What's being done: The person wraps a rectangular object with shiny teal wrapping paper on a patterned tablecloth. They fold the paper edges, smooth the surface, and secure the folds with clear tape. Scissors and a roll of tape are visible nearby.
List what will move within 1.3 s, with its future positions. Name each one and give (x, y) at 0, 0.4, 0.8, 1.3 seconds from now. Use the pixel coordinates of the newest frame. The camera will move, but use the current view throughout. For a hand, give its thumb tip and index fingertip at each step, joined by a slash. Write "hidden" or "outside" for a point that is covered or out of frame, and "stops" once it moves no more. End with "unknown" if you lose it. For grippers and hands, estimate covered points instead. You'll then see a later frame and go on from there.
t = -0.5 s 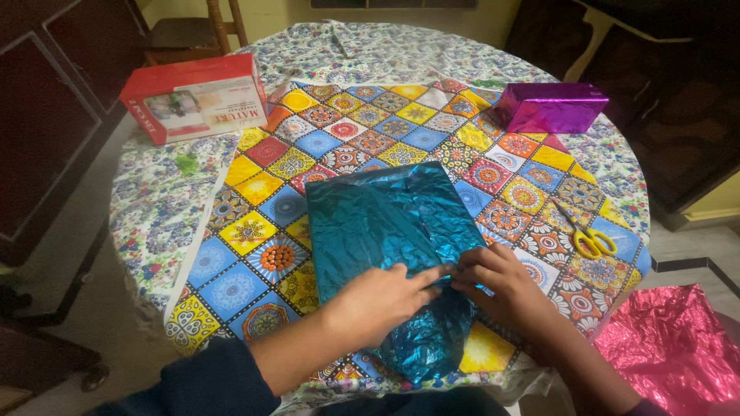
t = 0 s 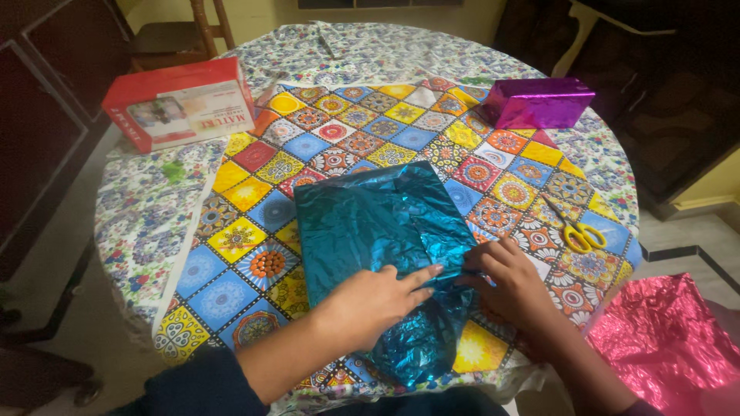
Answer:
right hand: (464, 284)/(463, 270) (471, 282)/(470, 267) (461, 369)/(454, 328) (458, 379)/(446, 360)

